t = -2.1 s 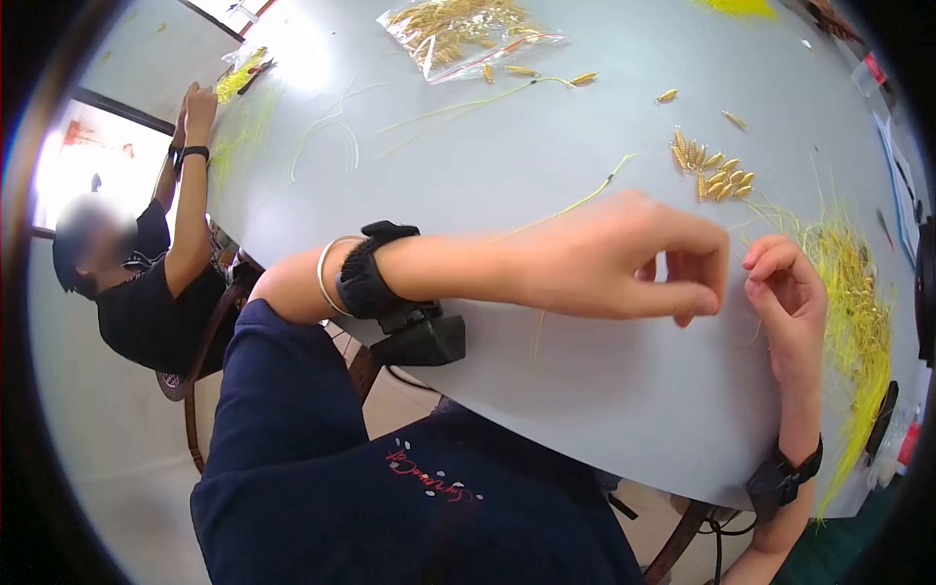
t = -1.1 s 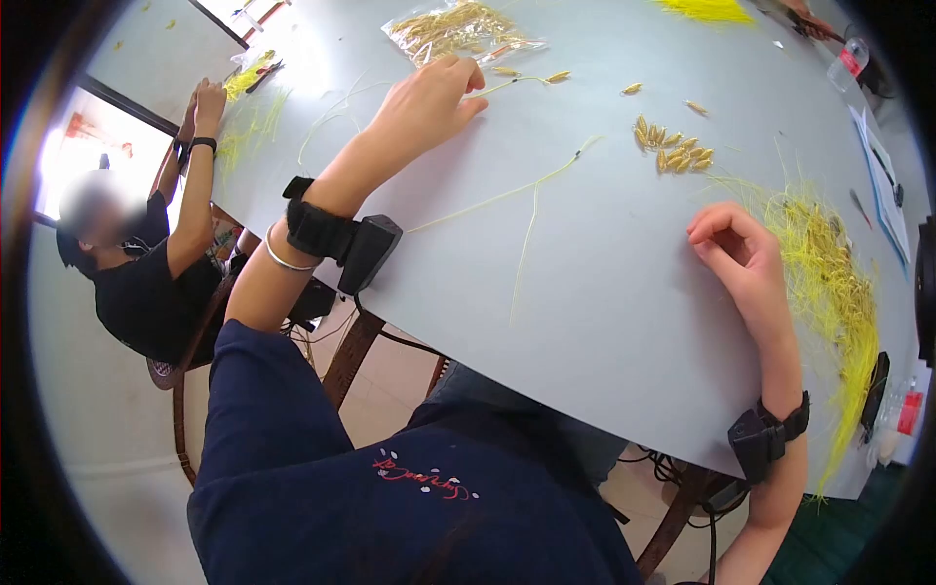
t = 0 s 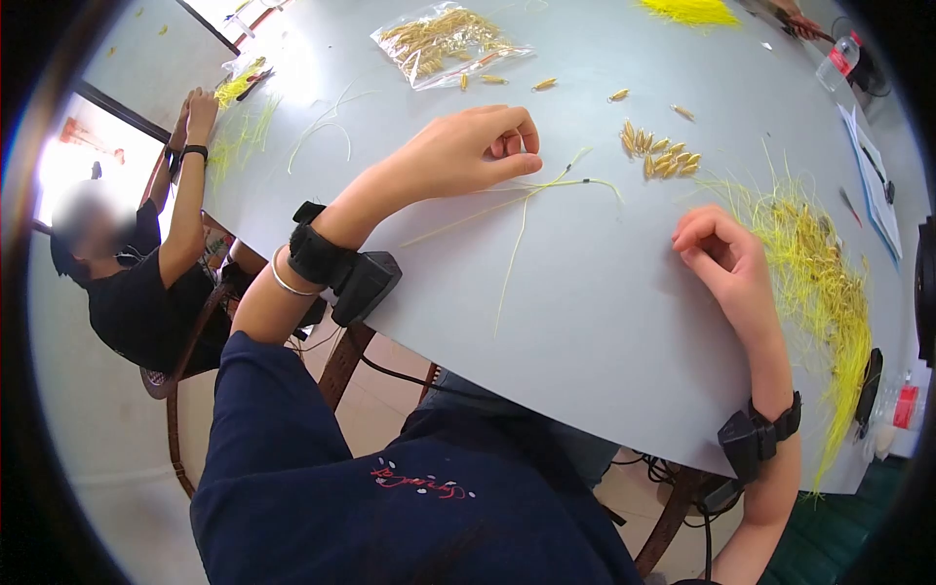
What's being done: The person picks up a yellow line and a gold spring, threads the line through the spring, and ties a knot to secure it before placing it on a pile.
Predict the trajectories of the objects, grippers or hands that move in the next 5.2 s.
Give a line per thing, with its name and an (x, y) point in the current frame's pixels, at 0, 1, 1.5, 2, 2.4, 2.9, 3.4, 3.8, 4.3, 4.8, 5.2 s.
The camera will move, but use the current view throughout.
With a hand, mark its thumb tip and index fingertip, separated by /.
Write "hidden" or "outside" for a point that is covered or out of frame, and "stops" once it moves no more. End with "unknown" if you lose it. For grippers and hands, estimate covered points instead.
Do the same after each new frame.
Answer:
yellow line with black bead: (519, 200) (645, 191) (573, 198) (571, 202) (556, 203) (566, 201) (630, 176) (636, 176) (687, 134) (736, 202) (716, 231)
yellow line with black bead: (538, 186) (588, 186) stops
thin yellow line strand: hidden hidden hidden hidden (338, 119) outside (633, 213) hidden hidden hidden hidden
left hand: (528, 167)/(523, 153) (645, 198)/(637, 178) (601, 140)/(607, 123) (300, 81)/(260, 79) (319, 105)/(298, 106) (485, 27)/(499, 25) (606, 190)/(609, 181) (607, 179)/(602, 179) (607, 150)/(594, 172) (602, 139)/(597, 154) (618, 144)/(621, 119)
right hand: (688, 248)/(687, 250) (687, 236)/(663, 196) (684, 214)/(662, 167) (685, 217)/(661, 177) (685, 220)/(658, 189) (686, 222)/(662, 176) (681, 240)/(660, 164) (701, 219)/(685, 156) (741, 190)/(753, 129) (786, 180)/(788, 149) (739, 165)/(741, 147)

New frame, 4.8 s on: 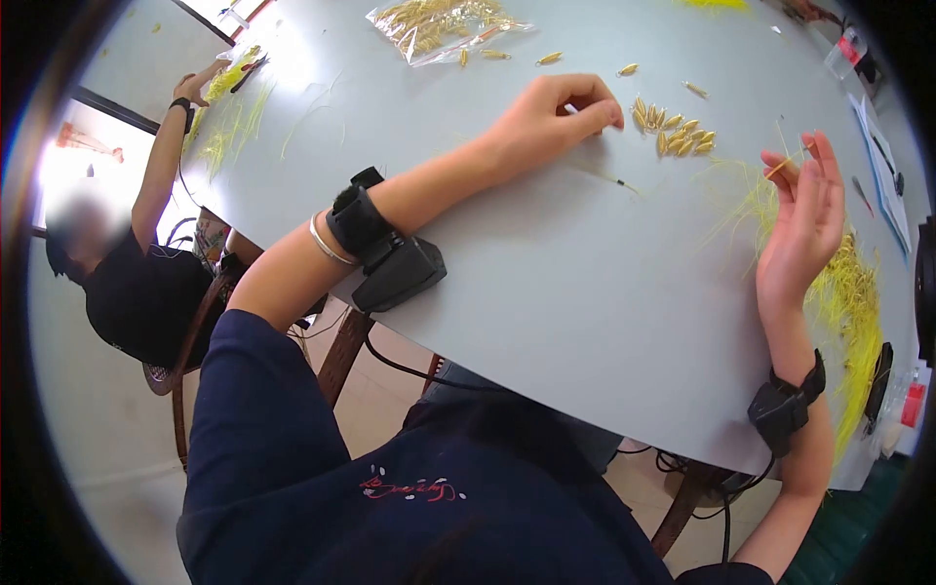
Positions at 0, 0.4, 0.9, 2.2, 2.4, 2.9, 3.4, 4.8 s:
yellow line with black bead: (759, 184) (736, 212) (746, 222) (735, 238) (728, 238) (695, 219) (656, 198) (694, 207)
gold spring: (494, 54) (494, 54) (494, 54) (560, 75) (571, 79) hidden hidden hidden
gold spring: (464, 57) (464, 57) (464, 57) (549, 78) (564, 83) hidden hidden hidden
left hand: (614, 112)/(609, 128) (631, 118)/(634, 93) (620, 94)/(620, 87) (578, 88)/(558, 60) (599, 100)/(594, 80) (609, 119)/(652, 103) (629, 133)/(649, 109) (609, 137)/(615, 119)
right hand: (810, 164)/(811, 131) (760, 145)/(761, 126) (740, 151)/(737, 138) (732, 164)/(728, 154) (733, 166)/(727, 156) (729, 165)/(719, 144) (671, 143)/(658, 126) (675, 147)/(672, 137)

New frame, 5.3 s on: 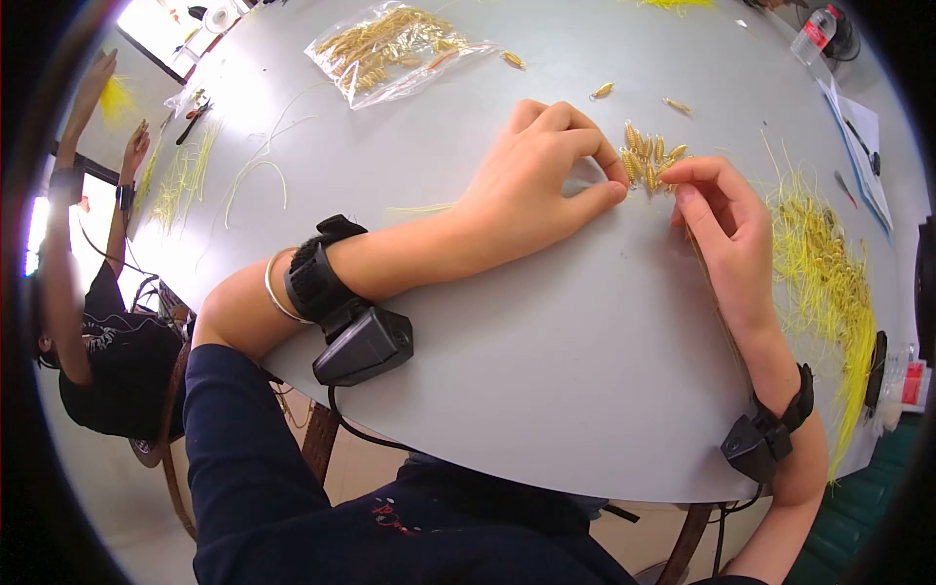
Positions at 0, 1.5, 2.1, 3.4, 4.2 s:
yellow line with black bead: (702, 268) (716, 302) (720, 306) (721, 322) (728, 317)
bundle of yellow lines: (113, 98) (113, 98) (113, 98) (422, 128) (441, 100)
left hand: (607, 195)/(606, 182) (615, 195)/(611, 183) (620, 190)/(622, 184) (421, 119)/(442, 92) (630, 222)/(631, 203)
right hand: (681, 189)/(667, 190) (677, 187)/(663, 186) (670, 188)/(655, 183) (670, 200)/(653, 198) (694, 180)/(702, 168)

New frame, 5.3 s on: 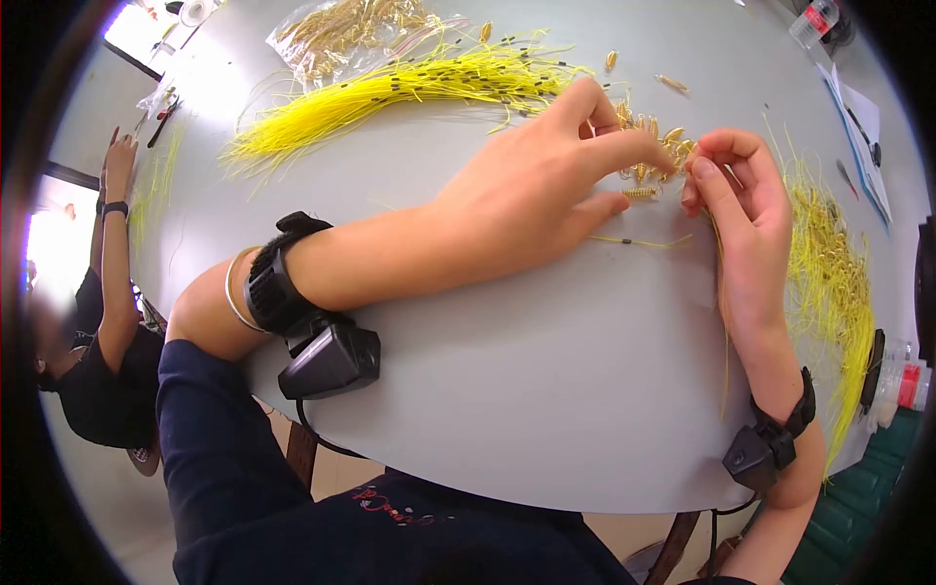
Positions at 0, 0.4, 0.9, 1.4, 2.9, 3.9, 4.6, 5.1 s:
yellow line with black bead: (720, 256) (720, 260) (712, 288) (707, 272) (708, 311) (715, 322) (650, 214) (687, 187)
left hand: (619, 202)/(641, 184) (617, 192)/(625, 176) (628, 189)/(628, 170) (645, 178)/(633, 142) (634, 217)/(646, 145) (622, 175)/(643, 131) (633, 196)/(645, 138) (641, 200)/(650, 150)
right hand: (700, 159)/(700, 146) (701, 166)/(699, 147) (669, 187)/(661, 168) (684, 173)/(688, 158) (660, 200)/(662, 195) (657, 201)/(646, 175) (652, 209)/(651, 190) (680, 181)/(680, 178)

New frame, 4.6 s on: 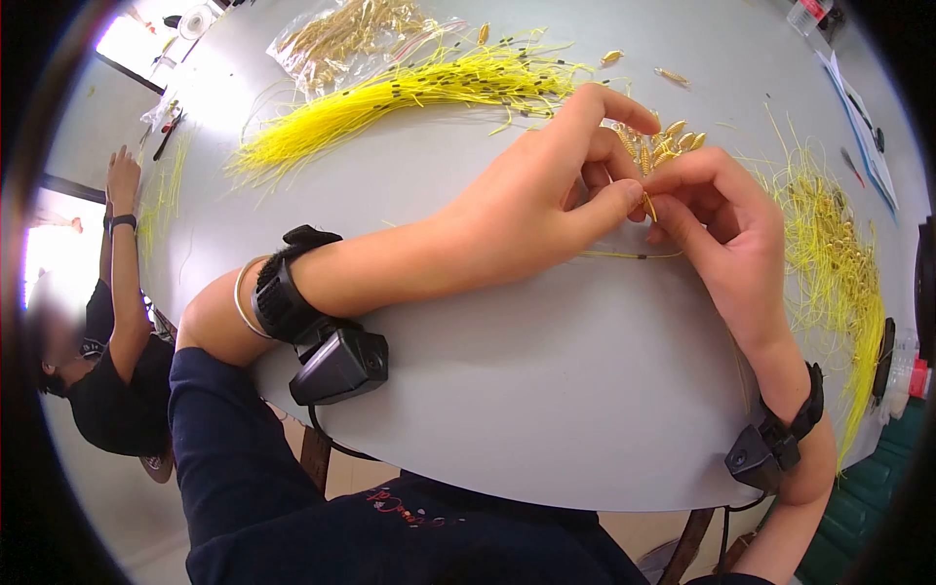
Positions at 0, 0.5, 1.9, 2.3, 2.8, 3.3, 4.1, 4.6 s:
yellow line with black bead: (652, 209) (689, 180) (681, 240) (660, 178) (674, 181) (670, 182) (675, 247) (669, 248)
gold spring: (641, 197) (649, 189) (661, 197) (650, 179) (654, 188) hidden hidden (650, 211)
left hand: (634, 192)/(644, 133) (643, 196)/(650, 145) (644, 204)/(650, 191) (639, 192)/(646, 167) (646, 202)/(642, 167) (643, 209)/(641, 173) (657, 194)/(641, 165) (642, 180)/(628, 161)
right hand: (655, 204)/(652, 185) (680, 175)/(680, 171) (690, 179)/(686, 175) (667, 183)/(667, 160) (662, 191)/(666, 187) (662, 191)/(669, 191) (665, 190)/(680, 190) (656, 196)/(658, 184)

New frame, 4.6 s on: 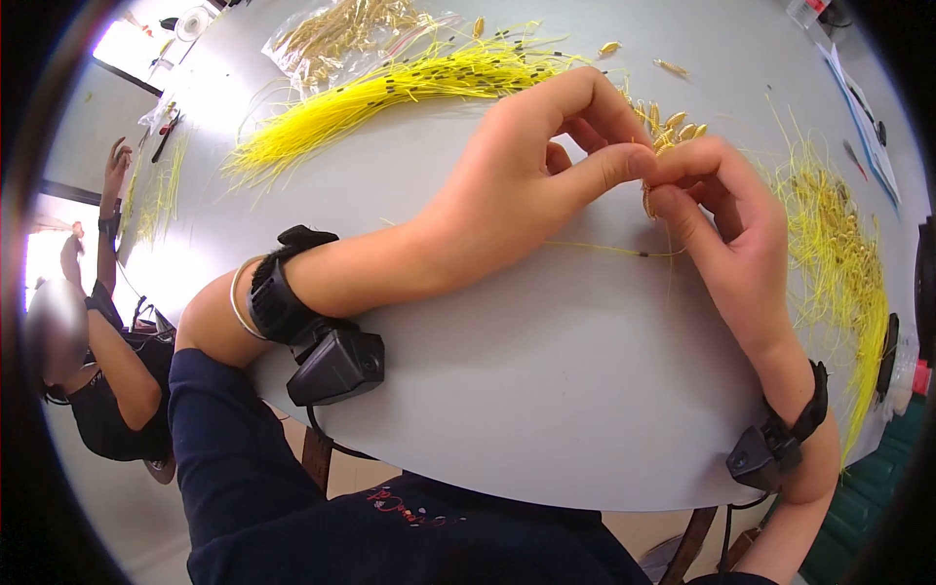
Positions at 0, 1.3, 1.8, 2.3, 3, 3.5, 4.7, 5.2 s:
yellow line with black bead: (670, 241) (668, 185) (658, 189) (666, 185) (669, 193) (674, 196) (687, 172) (670, 197)
gold spring: (649, 203) (651, 209) (650, 220) (656, 211) (660, 219) (664, 217) hidden hidden
left hand: (640, 171)/(626, 152) (644, 174)/(637, 134) (650, 180)/(639, 128) (643, 186)/(642, 122) (663, 185)/(651, 119) (658, 196)/(662, 138) (683, 209)/(696, 143) (665, 233)/(678, 153)
right hand: (656, 188)/(657, 176) (676, 187)/(684, 192) (661, 191)/(664, 196) (677, 182)/(681, 187) (676, 189)/(688, 198) (684, 181)/(691, 194) (691, 173)/(687, 170) (683, 195)/(671, 185)

